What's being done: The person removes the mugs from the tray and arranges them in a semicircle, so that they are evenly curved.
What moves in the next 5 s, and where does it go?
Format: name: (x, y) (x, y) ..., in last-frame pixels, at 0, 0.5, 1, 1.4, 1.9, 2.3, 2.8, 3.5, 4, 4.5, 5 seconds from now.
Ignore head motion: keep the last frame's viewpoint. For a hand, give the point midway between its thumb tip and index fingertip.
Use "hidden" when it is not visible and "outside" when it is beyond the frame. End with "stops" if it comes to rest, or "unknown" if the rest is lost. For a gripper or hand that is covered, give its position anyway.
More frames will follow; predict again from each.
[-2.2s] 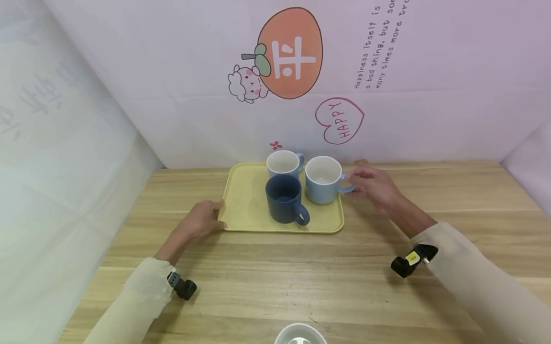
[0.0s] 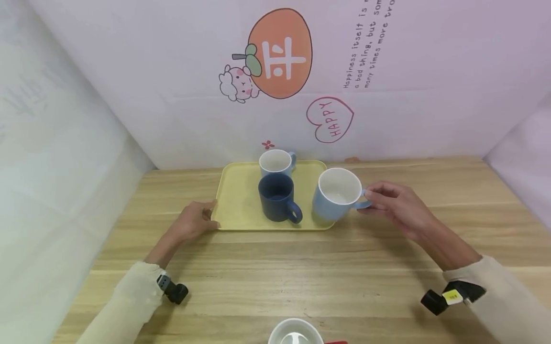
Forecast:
light blue mug: (337, 194) (339, 201) (340, 210) (341, 217) (341, 228) (338, 237) (335, 250) (330, 266) (328, 278) (328, 287) (329, 298)
right hand: (369, 196) (371, 203) (374, 212) (376, 219) (377, 230) (375, 239) (371, 251) (367, 265) (365, 276) (364, 286) (366, 294)

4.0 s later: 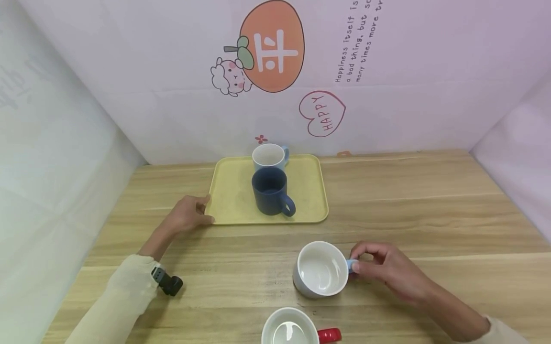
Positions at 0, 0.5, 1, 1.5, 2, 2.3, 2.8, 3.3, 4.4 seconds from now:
light blue mug: (321, 269) (321, 278) (322, 289) stops
right hand: (357, 266) (355, 276) (357, 284) (357, 289) (357, 289) (357, 290) (358, 291) (358, 291) (360, 241)

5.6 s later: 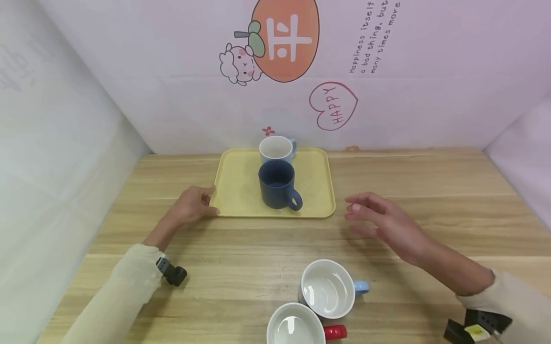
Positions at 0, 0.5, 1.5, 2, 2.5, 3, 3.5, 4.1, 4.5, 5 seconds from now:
right hand: (354, 204) (347, 189) (328, 183) (319, 186) (307, 194) (305, 195) (305, 196) (303, 196) (299, 196) (299, 198)

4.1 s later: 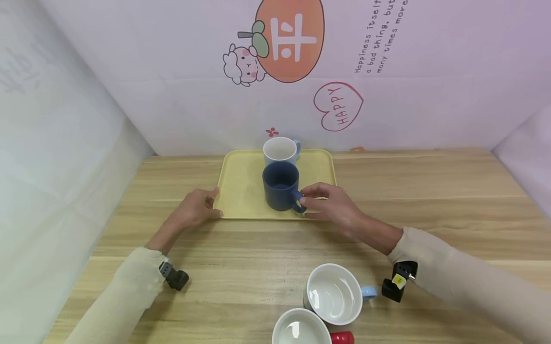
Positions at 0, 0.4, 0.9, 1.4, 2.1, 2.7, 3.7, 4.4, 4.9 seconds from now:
dark blue mug: (281, 185) (281, 185) (281, 185) (283, 185) (286, 183) (287, 184) (287, 184) (288, 186) (293, 185)
right hand: (308, 198) (304, 198) (303, 200) (307, 197) (314, 189) (316, 187) (316, 186) (319, 185) (324, 184)

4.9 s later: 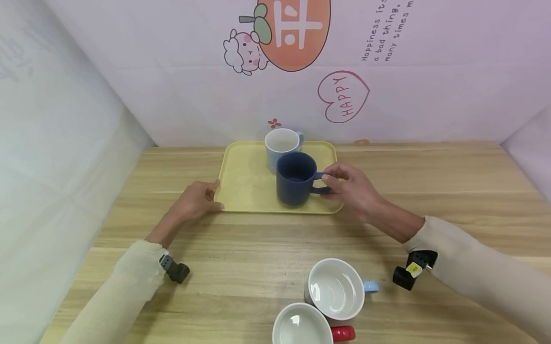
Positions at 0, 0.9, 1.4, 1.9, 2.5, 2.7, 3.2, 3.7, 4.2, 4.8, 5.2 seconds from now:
dark blue mug: (296, 179) (316, 184) (324, 196) (331, 204) (335, 215) (333, 221) (330, 232) (329, 235) stops
right hand: (328, 178) (350, 185) (360, 196) (367, 205) (372, 215) (370, 222) (367, 232) (365, 236) (364, 237) (364, 236) (365, 223)

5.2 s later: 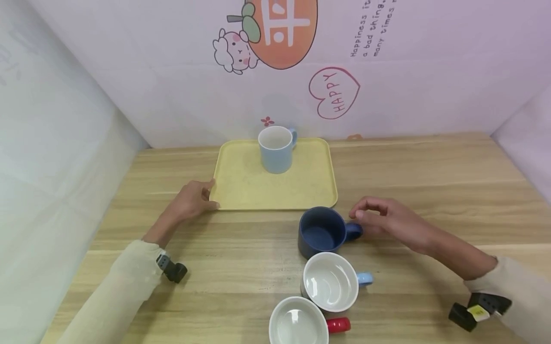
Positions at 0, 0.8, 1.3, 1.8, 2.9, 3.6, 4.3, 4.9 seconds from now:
right hand: (358, 217) (348, 170) (337, 145) (326, 135) (304, 127) (294, 132) (301, 136) (305, 146)

